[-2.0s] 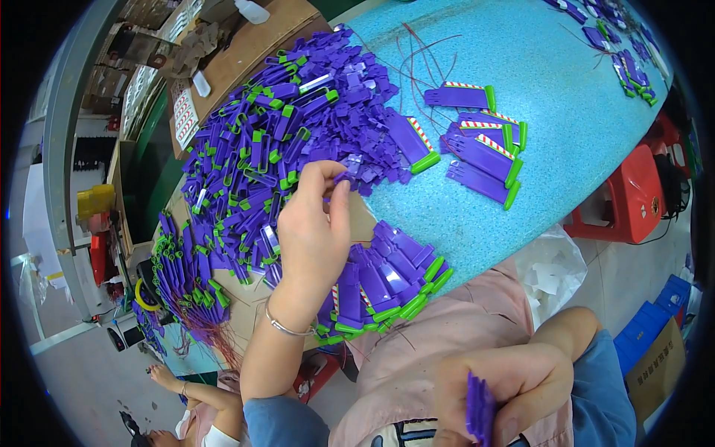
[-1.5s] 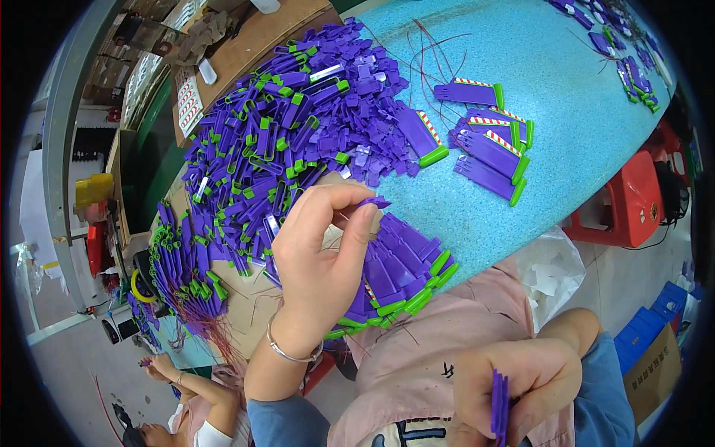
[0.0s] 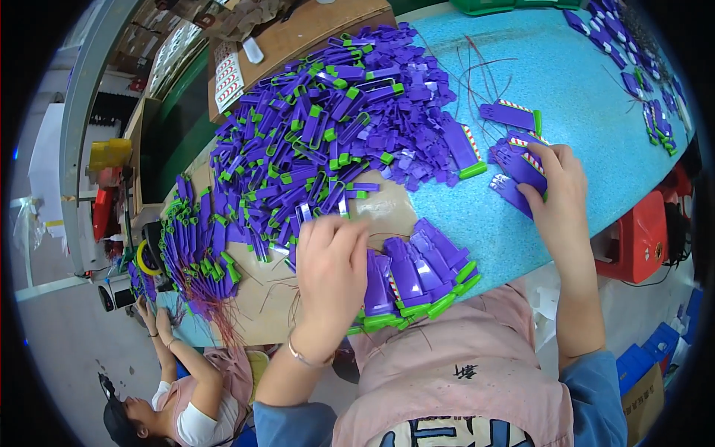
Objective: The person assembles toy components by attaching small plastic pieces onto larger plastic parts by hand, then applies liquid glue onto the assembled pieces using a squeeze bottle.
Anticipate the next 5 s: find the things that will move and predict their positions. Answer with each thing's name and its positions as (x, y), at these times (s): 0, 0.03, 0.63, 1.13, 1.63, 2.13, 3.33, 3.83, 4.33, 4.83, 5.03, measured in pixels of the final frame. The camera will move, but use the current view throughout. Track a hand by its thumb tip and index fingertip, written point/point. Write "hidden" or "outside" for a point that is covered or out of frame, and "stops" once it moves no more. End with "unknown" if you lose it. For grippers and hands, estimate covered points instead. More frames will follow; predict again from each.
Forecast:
purple toy wing with striped sticker: (521, 165) (520, 167) (467, 254) (462, 274) (491, 258) (495, 257) (485, 220) stops
purple toy wing with striped sticker: (511, 193) (511, 193) (511, 193) (511, 193) (511, 193) (511, 193) (510, 192) (486, 230) (465, 262) (448, 276) (473, 266)
purple clip with green tip: hidden hidden (414, 219) (441, 262) hidden hidden hidden hidden hidden hidden hidden
purple clip with green tip: hidden hidden hidden hidden hidden hidden hidden (370, 193) (445, 242) hidden hidden
left hand: (363, 240)/(364, 233) (363, 229)/(364, 221) (400, 227)/(409, 203) (440, 277)/(443, 248) (398, 202)/(404, 233) (409, 174)/(412, 166) (450, 220)/(446, 204) (374, 207)/(366, 191) (438, 262)/(445, 217) (456, 272)/(444, 267) (390, 208)/(409, 251)
right hand: (526, 184)/(532, 154) (528, 184)/(533, 151) (478, 246)/(458, 260) (456, 279)/(453, 282) (472, 273)/(462, 238) (470, 274)/(476, 273) (514, 221)/(520, 206) (492, 241)/(485, 231) (469, 258)/(464, 276) (448, 292)/(442, 215) (463, 280)/(453, 231)

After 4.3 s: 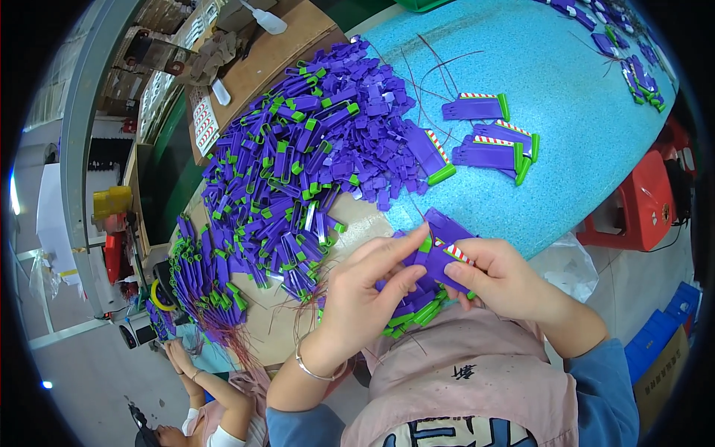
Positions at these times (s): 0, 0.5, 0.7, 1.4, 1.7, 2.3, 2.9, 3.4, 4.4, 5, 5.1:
purple toy wing with striped sticker: (447, 266) (431, 283) (456, 270) (459, 256) (459, 264) (458, 242) hidden hidden hidden hidden hidden
purple toy wing with striped sticker: (488, 154) (488, 154) (488, 154) (488, 154) (488, 154) (479, 154) (446, 246) (444, 248) (447, 277) (452, 265) (451, 266)
purple clip with green tip: hidden hidden hidden hidden hidden hidden (390, 225) (409, 232) hidden hidden hidden
small purple plastic cap: hidden hidden hidden hidden hidden hidden hidden hidden (377, 182) (432, 257) (430, 255)
left hand: (417, 271)/(417, 226) (437, 278)/(425, 274) (350, 231)/(377, 267) (425, 263)/(423, 252) (434, 253)/(428, 243) (390, 223)/(393, 211) (382, 230)/(385, 209) (401, 249)/(397, 202) (373, 192)/(371, 175) (428, 271)/(435, 237) (426, 265)/(422, 232)
right hand: (447, 263)/(446, 281) (430, 299)/(412, 225) (445, 286)/(427, 238) (444, 270)/(441, 268) (444, 274)/(451, 268) (486, 173)/(482, 140) (453, 238)/(442, 257) (446, 239)/(431, 261) (440, 292)/(445, 272) (438, 278)/(436, 272) (438, 278)/(445, 270)

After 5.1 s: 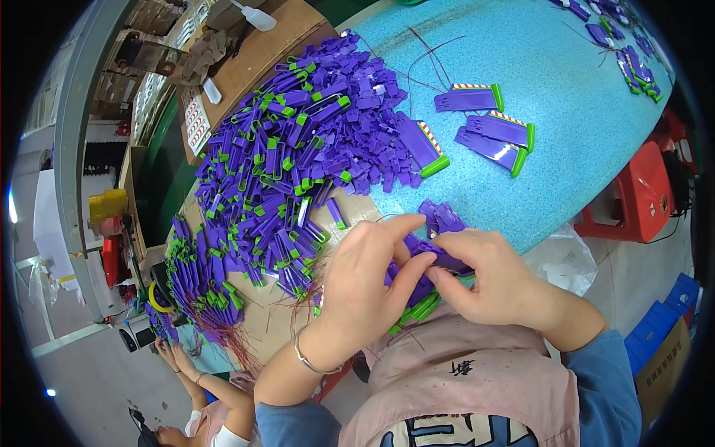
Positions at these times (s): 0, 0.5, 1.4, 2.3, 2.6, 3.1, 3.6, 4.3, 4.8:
purple toy wing with striped sticker: (447, 259) (446, 237) hidden hidden hidden hidden hidden hidden hidden
purple toy wing with striped sticker: (421, 145) (421, 145) (439, 239) (466, 253) (468, 263) (460, 249) (457, 246) (458, 235) hidden
purple toy wing with striped sticker: (500, 130) (500, 130) (500, 130) (500, 130) (500, 130) (500, 130) (500, 130) (492, 167) (461, 235)
purple clip with green tip: (335, 213) (335, 213) (400, 222) hidden hidden hidden hidden hidden hidden
purple clip with green tip: hidden hidden hidden hidden hidden hidden hidden (350, 197) (437, 215)
left hand: (422, 258)/(416, 225) (420, 224)/(418, 220) (406, 243)/(392, 195) (402, 190)/(407, 186) (390, 166)/(389, 158) (437, 248)/(427, 238) (431, 241)/(431, 244) (344, 214)/(341, 216) (439, 238)/(432, 189)
right hand: (434, 272)/(440, 263) (441, 204)/(451, 206) (434, 235)/(431, 255) (460, 268)/(449, 241) (451, 288)/(457, 278) (448, 263)/(445, 257) (449, 256)/(456, 253) (493, 183)/(488, 175) (465, 227)/(458, 248)

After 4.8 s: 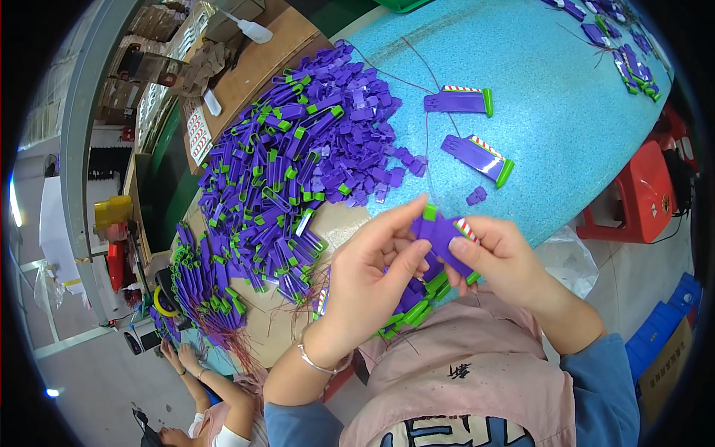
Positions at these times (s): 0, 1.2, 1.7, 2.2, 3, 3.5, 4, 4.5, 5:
purple toy wing with striped sticker: (450, 244) (485, 257) (480, 267) (452, 241) hidden hidden hidden hidden hidden
purple toy wing with striped sticker: (478, 159) (478, 159) (478, 159) (473, 153) (433, 246) (436, 273) (471, 253) (471, 249) (459, 255)
small purple plastic cap: hidden (473, 216) (465, 258) hidden hidden hidden hidden hidden hidden
left hand: (428, 247)/(421, 199) (465, 221)/(461, 214) (460, 269)/(453, 260) (334, 228)/(323, 224) (394, 251)/(383, 203) (447, 267)/(432, 262) (395, 180)/(392, 171) (433, 247)/(419, 238) (438, 248)/(425, 236)
right hand: (454, 236)/(447, 256) (480, 266)/(478, 268) (465, 279)/(466, 274) (484, 154)/(488, 128) (437, 235)/(430, 258) (431, 285)/(411, 201) (465, 267)/(457, 242) (460, 260)/(459, 259) (450, 270)/(461, 267)

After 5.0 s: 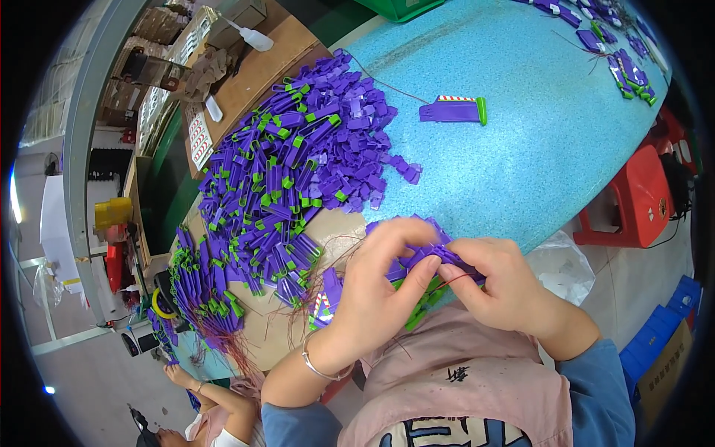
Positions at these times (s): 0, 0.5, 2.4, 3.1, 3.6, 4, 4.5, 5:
purple toy wing with striped sticker: (452, 260) (419, 261) hidden hidden hidden hidden hidden hidden
purple toy wing with striped sticker: (452, 111) (452, 111) (455, 250) (471, 256) (470, 262) (470, 235) (421, 171) (437, 285)
left hand: (432, 253)/(420, 242) (406, 258)/(403, 250) (359, 190)/(371, 237) (394, 169)/(386, 155) (392, 174)/(397, 156) (387, 168)/(394, 156) (350, 131)/(342, 118) (372, 274)/(379, 247)
right hand: (444, 275)/(454, 272) (430, 267)/(433, 262) (447, 267)/(425, 228) (451, 273)/(460, 262) (451, 275)/(459, 263) (452, 248)/(456, 240) (408, 179)/(414, 173) (430, 291)/(422, 291)

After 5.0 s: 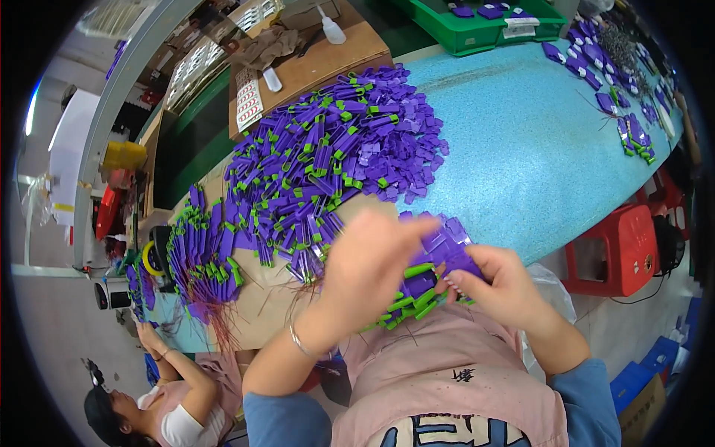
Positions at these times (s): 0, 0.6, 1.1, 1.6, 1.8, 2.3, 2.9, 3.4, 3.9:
purple toy wing with striped sticker: (461, 265) (411, 369) (453, 283) (441, 233) (429, 235) hidden hidden hidden hidden
stack of purple toy wings: (419, 279) (419, 279) (419, 279) (419, 279) (419, 279) (395, 276) (401, 274) (411, 256) (403, 241)
left hand: (409, 246)/(425, 218) (400, 369)/(389, 359) (258, 415)/(290, 408) outside outside (333, 317)/(328, 302) (340, 299)/(336, 285) (374, 253)/(369, 229) (376, 241)/(384, 200)
right hand: (449, 277)/(441, 277) (415, 373)/(411, 367) (449, 262)/(436, 264) (432, 242)/(433, 209) (446, 251)/(438, 225) (443, 270)/(436, 228) (456, 314)/(417, 261) (431, 304)/(416, 263) (397, 290)/(405, 252)

